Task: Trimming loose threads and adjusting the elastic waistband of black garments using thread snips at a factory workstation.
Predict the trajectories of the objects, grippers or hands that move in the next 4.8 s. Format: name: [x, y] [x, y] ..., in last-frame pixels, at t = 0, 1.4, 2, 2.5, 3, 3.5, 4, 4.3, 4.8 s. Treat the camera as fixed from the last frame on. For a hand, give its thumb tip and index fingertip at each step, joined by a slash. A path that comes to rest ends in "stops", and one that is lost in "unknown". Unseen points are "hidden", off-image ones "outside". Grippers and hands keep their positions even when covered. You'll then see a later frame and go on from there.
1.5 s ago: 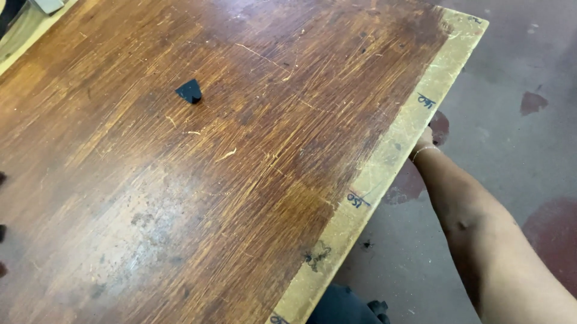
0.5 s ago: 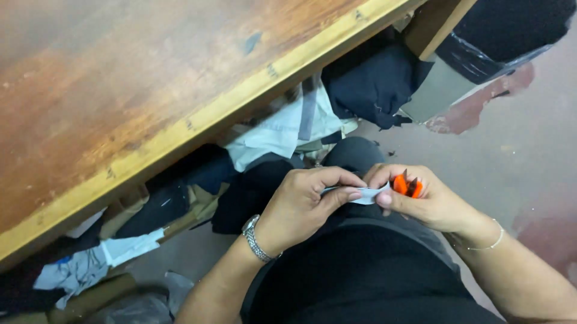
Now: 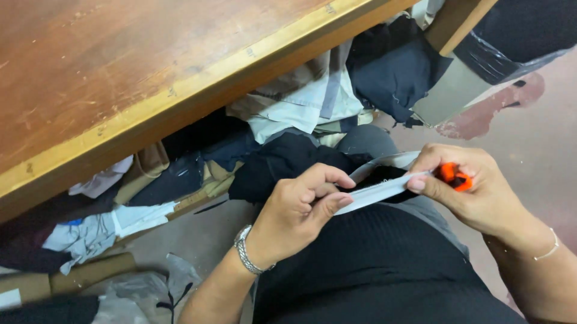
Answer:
orange thread snips: [455, 176] [385, 219] [384, 222] [387, 220] [385, 219] [386, 222] stops
black garment with white elastic waistband: [379, 183] [344, 208] stops
left hand: [350, 199]/[351, 185] [345, 222]/[348, 212] [347, 222]/[352, 213] [347, 221]/[353, 215] [348, 217]/[353, 216] [348, 218]/[353, 219] stops
right hand: [408, 181]/[409, 186] [380, 232]/[364, 214] [381, 233]/[362, 216] [382, 232]/[363, 216] [381, 231]/[362, 215] [381, 233]/[365, 219] stops

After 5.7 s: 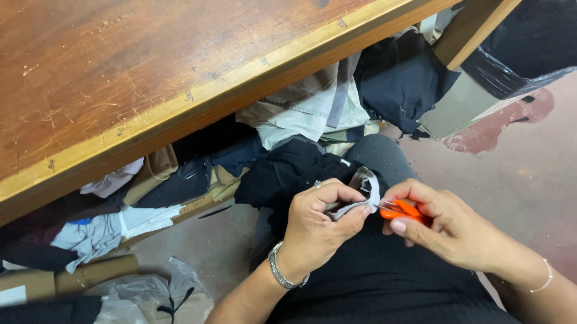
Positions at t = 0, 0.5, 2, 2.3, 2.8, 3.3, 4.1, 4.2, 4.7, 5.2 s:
orange thread snips: [400, 211] [421, 223] [430, 182] [412, 207] outside [430, 182] [419, 202] [435, 200] [463, 212] [449, 230]
black garment with white elastic waistband: [362, 190] [366, 189] [369, 200] [360, 205] [420, 184] [351, 198] [368, 208] [371, 214] [373, 215] [362, 204]
left hand: [369, 206]/[364, 204] [373, 205]/[368, 200] [375, 228]/[361, 215] [357, 213]/[335, 222] [304, 249]/[274, 239] [387, 239]/[374, 204] [377, 222]/[373, 223] [375, 223]/[369, 225] [371, 223]/[369, 224] [359, 213]/[356, 216]
right hand: [392, 222]/[384, 210] [375, 229]/[398, 204] [392, 191]/[400, 194] [384, 216]/[391, 214] outside [395, 189]/[408, 191] [384, 227]/[371, 200] [389, 219]/[394, 211] [413, 212]/[420, 213] [402, 235]/[417, 236]

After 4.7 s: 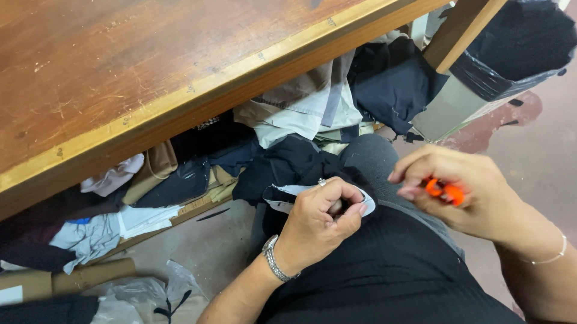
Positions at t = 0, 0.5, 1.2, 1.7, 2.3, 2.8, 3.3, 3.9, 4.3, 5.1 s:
orange thread snips: [444, 191] [433, 208] [412, 194] [399, 209] [432, 173] [401, 206] [415, 194] [432, 175] [452, 160] [489, 150]
black garment with white elastic waistband: [363, 198] [353, 188] [355, 192] [357, 195] [352, 186] [349, 186] [355, 194] [355, 194] [358, 188] [375, 178]
left hand: [362, 206]/[360, 207] [351, 197]/[347, 200] [358, 206]/[350, 206] [358, 207]/[346, 209] [322, 226]/[291, 227] [369, 209]/[356, 208] [364, 210]/[356, 214] [347, 213]/[336, 216] [346, 219]/[341, 218] [349, 197]/[346, 186]
right hand: [400, 194]/[406, 195] [391, 215]/[404, 216] [383, 191]/[397, 191] [374, 200]/[384, 205] [410, 159]/[423, 169] [377, 199]/[366, 189] [374, 202]/[407, 208] [391, 182]/[418, 192] [407, 166]/[437, 181] [443, 156]/[466, 175]

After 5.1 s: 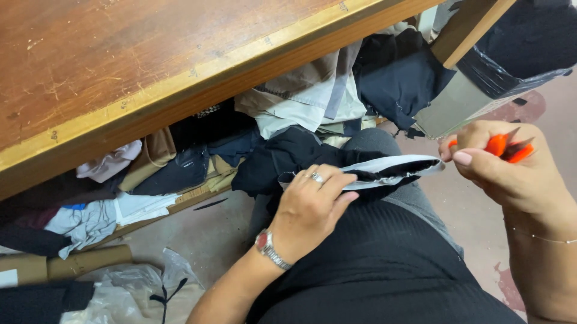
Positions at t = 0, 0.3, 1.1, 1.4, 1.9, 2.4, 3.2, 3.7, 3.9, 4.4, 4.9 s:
orange thread snips: [505, 148] [514, 148] [507, 131] [494, 154] [479, 152] [479, 147] [507, 132] [522, 128] [524, 128] [542, 125] [563, 124]
black garment with white elastic waistband: [383, 173] [395, 170] [385, 169] [390, 174] [393, 178] [394, 178] [392, 170] [394, 168] [390, 171] [399, 165] [404, 160]
left hand: [354, 191]/[352, 180] [373, 189]/[369, 187] [350, 202]/[344, 201] [381, 202]/[377, 186] [414, 197]/[394, 177] [402, 190]/[385, 196] [385, 191]/[364, 201] [368, 188]/[366, 196] [370, 191]/[356, 200] [379, 196]/[376, 179] [364, 187]/[336, 198]
right hand: [456, 153]/[478, 173] [454, 164]/[488, 165] [452, 133]/[490, 144] [432, 160]/[476, 169] [419, 159]/[460, 165] [421, 154]/[463, 162] [450, 140]/[491, 146] [462, 133]/[503, 142] [466, 133]/[506, 140] [494, 125]/[536, 136] [503, 122]/[543, 135]

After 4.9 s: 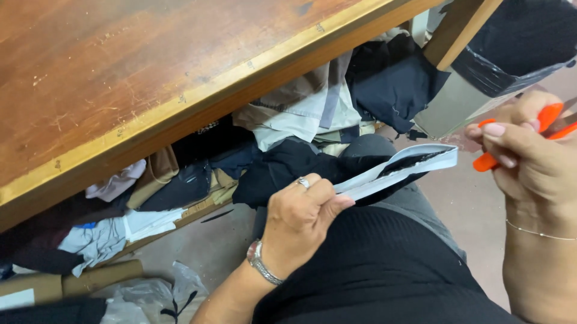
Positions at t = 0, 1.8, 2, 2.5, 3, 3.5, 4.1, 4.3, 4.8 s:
orange thread snips: [545, 126] [543, 138] [544, 139] [547, 141] [550, 144] [548, 148] [524, 126] [527, 124] [537, 120]
black garment with white elastic waistband: [388, 171] [386, 179] [389, 178] [400, 178] [388, 178] [341, 176] [385, 191] [379, 189] [374, 187]
left hand: [350, 199]/[326, 211] [338, 221]/[317, 212] [330, 225]/[315, 216] [330, 227]/[317, 215] [325, 213]/[310, 203] [438, 210]/[417, 188] [391, 209]/[367, 215] [381, 210]/[356, 219] [365, 210]/[352, 212]
right hand: [488, 127]/[527, 138] outside unknown

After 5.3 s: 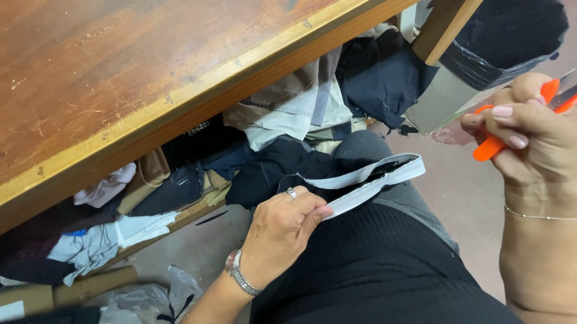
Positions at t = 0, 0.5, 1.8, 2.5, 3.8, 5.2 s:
orange thread snips: [545, 103] [509, 132] [517, 171] [413, 174] [475, 145] [533, 122]
black garment with white elastic waistband: [362, 180] [370, 179] [322, 187] [355, 184] [362, 180] [338, 184]
left hand: [329, 208]/[321, 214] [322, 212]/[316, 218] [385, 196]/[376, 194] [354, 197]/[347, 200] [325, 202]/[322, 210] [300, 211]/[270, 224]
right hand: [495, 114]/[539, 119] [531, 101]/[565, 113] [466, 184]/[464, 192] [373, 178]/[406, 183] [423, 152]/[468, 158] [476, 124]/[517, 135]

